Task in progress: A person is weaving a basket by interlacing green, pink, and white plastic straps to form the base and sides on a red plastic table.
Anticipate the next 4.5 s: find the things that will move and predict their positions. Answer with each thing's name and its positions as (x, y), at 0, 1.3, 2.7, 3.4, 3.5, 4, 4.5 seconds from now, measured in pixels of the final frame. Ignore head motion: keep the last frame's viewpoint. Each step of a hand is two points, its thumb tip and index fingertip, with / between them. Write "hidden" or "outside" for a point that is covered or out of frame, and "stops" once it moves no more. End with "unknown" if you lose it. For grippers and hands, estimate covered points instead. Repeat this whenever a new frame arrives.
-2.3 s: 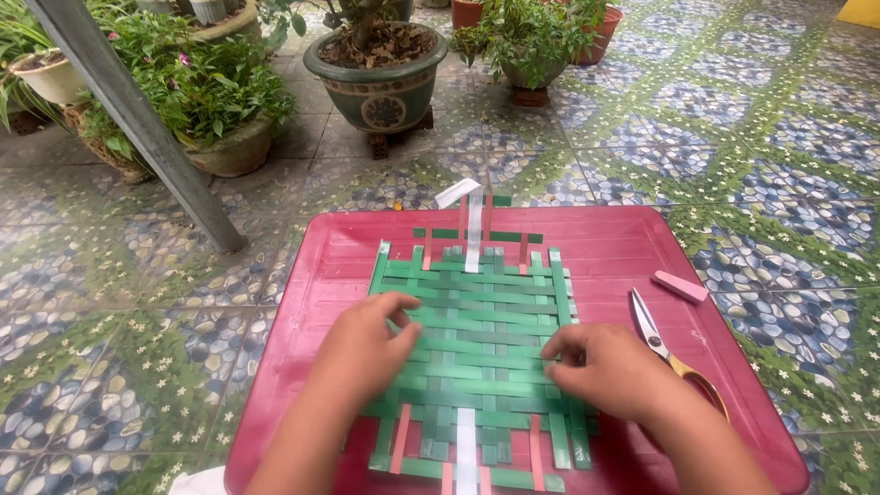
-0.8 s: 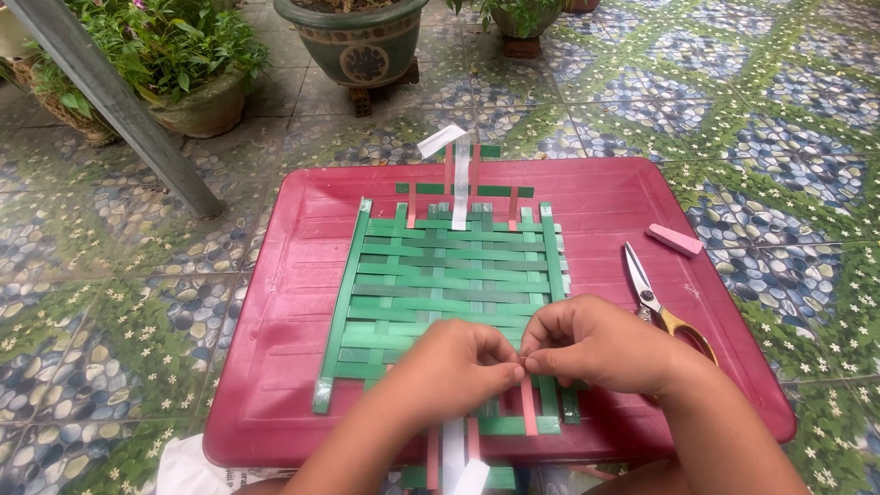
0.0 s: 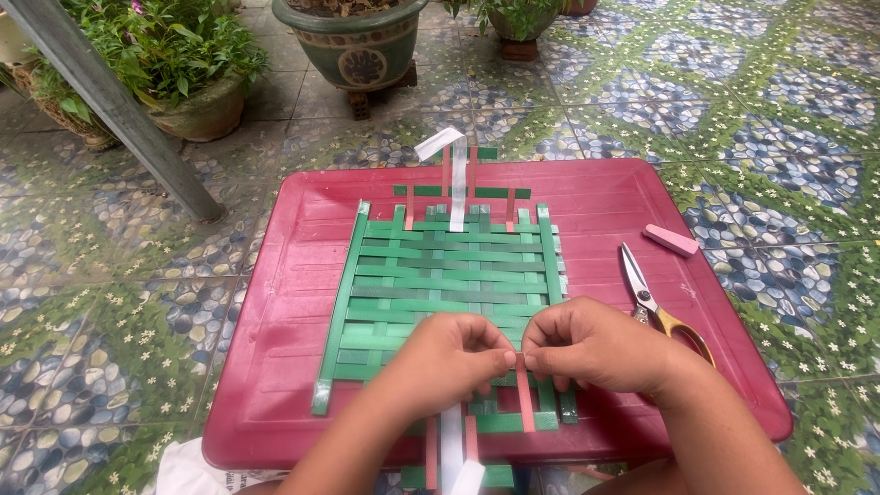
left hand: (515, 357)/(508, 364) (508, 370)/(515, 374) (505, 400)/(504, 383) (496, 377)/(498, 372) (497, 375)/(497, 368) (464, 343)/(471, 334) (474, 352)/(483, 342)
right hand: (527, 361)/(533, 372) (532, 366)/(533, 379) (534, 379)/(532, 387) stops

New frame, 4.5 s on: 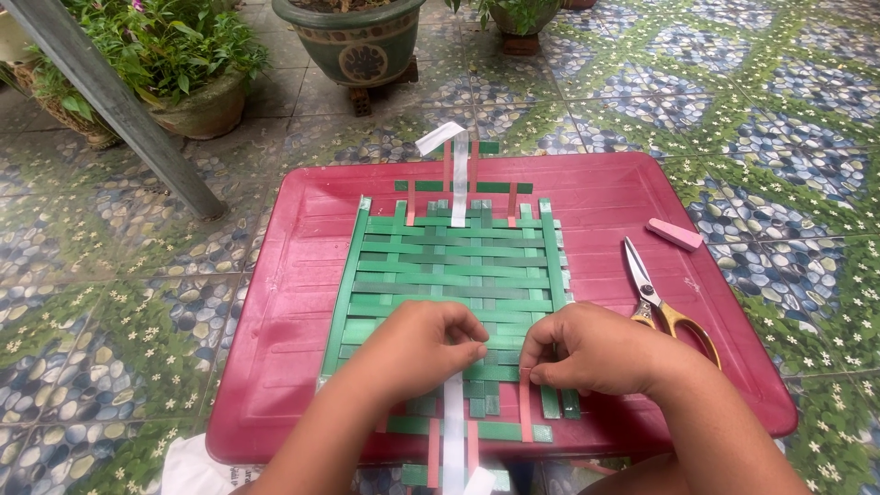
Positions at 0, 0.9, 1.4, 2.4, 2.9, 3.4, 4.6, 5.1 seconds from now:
left hand: (472, 350)/(481, 339) (472, 352)/(481, 341) (488, 353)/(490, 352) (510, 369)/(504, 373) (510, 370)/(503, 373) (509, 371)/(503, 374) (511, 392)/(517, 388) (507, 396)/(508, 393)
right hand: (534, 380)/(529, 378) (537, 372)/(536, 374) (532, 365)/(528, 378) (537, 367)/(530, 377) (538, 367)/(529, 376) (545, 357)/(533, 367) (536, 406)/(542, 399) (534, 402)/(543, 390)

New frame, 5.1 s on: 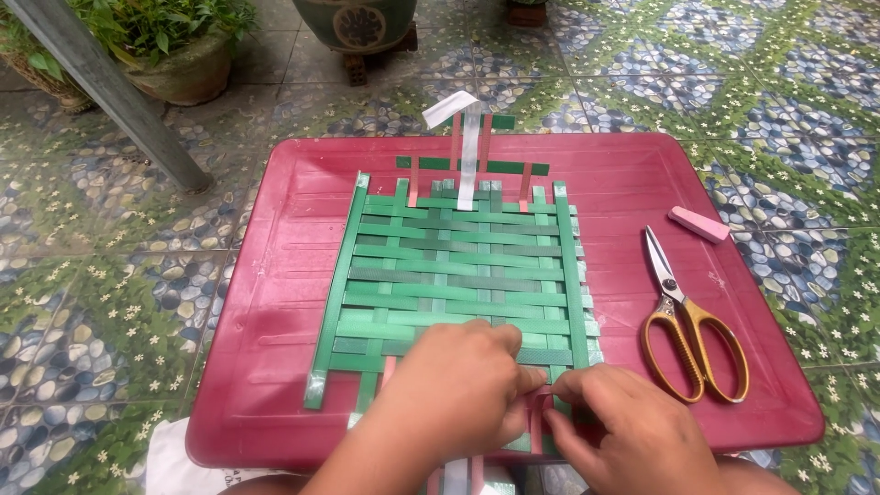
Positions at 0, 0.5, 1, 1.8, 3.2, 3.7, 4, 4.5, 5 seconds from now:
left hand: (526, 402)/(524, 397) (523, 387)/(501, 396) (478, 337)/(491, 323) (529, 375)/(525, 379) (535, 393)/(516, 396) stops
right hand: (553, 408)/(563, 395) (559, 405)/(560, 388) (554, 401)/(554, 390) (557, 385)/(546, 359) (549, 378)/(547, 382) (560, 370)/(552, 373) (556, 370)/(546, 371) (551, 372)/(540, 375) (550, 376)/(540, 381)

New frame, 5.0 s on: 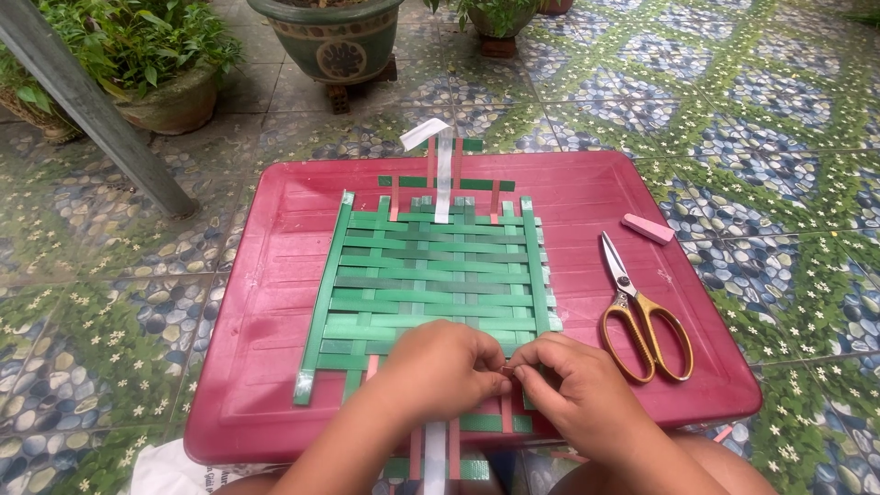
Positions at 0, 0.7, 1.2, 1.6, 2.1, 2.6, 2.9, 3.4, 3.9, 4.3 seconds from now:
left hand: (510, 383)/(495, 386) (505, 382)/(496, 387) (505, 382)/(496, 386) (515, 380)/(500, 379) (513, 386)/(493, 389) (505, 385)/(492, 392) (499, 387)/(493, 392) (505, 394)/(496, 395) (506, 367)/(501, 372) (498, 368)/(498, 375)

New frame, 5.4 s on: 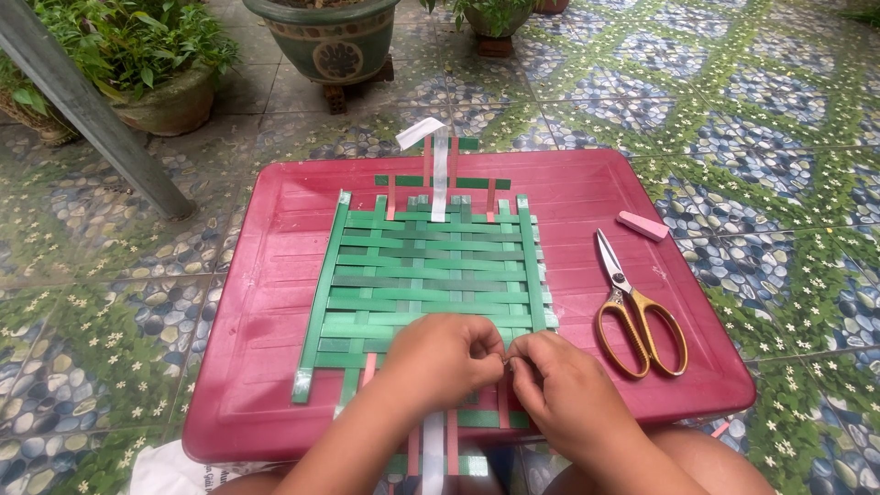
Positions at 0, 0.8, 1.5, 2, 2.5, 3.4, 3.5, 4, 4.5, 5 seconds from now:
left hand: (492, 364)/(493, 367) (500, 359)/(500, 363) (507, 358)/(507, 362) (510, 362)/(521, 358) (512, 369)/(527, 349) (508, 354)/(521, 332) stops
right hand: (517, 364)/(517, 366) (519, 364)/(516, 369) (534, 351)/(527, 362) (538, 338)/(533, 356) (541, 335)/(534, 353) (532, 353)/(532, 360) (525, 358)/(526, 369) (517, 366)/(518, 357) (521, 363)/(523, 354) (515, 365)/(519, 367)

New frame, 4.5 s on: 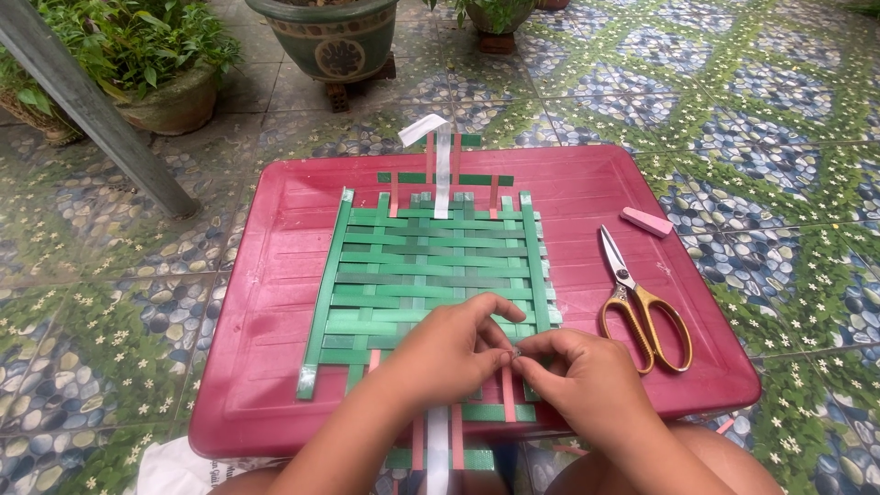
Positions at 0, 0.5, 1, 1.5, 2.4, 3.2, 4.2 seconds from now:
left hand: (509, 354)/(520, 326) (508, 354)/(516, 325) (503, 362)/(513, 331) (498, 356)/(515, 342) (489, 346)/(505, 322) (512, 342)/(515, 338) (522, 334)/(516, 334)
right hand: (520, 362)/(522, 353) (514, 364)/(518, 366) (515, 362)/(521, 373) (527, 356)/(527, 362) (524, 359)/(520, 360) (524, 340)/(514, 341) (532, 345)/(522, 319)

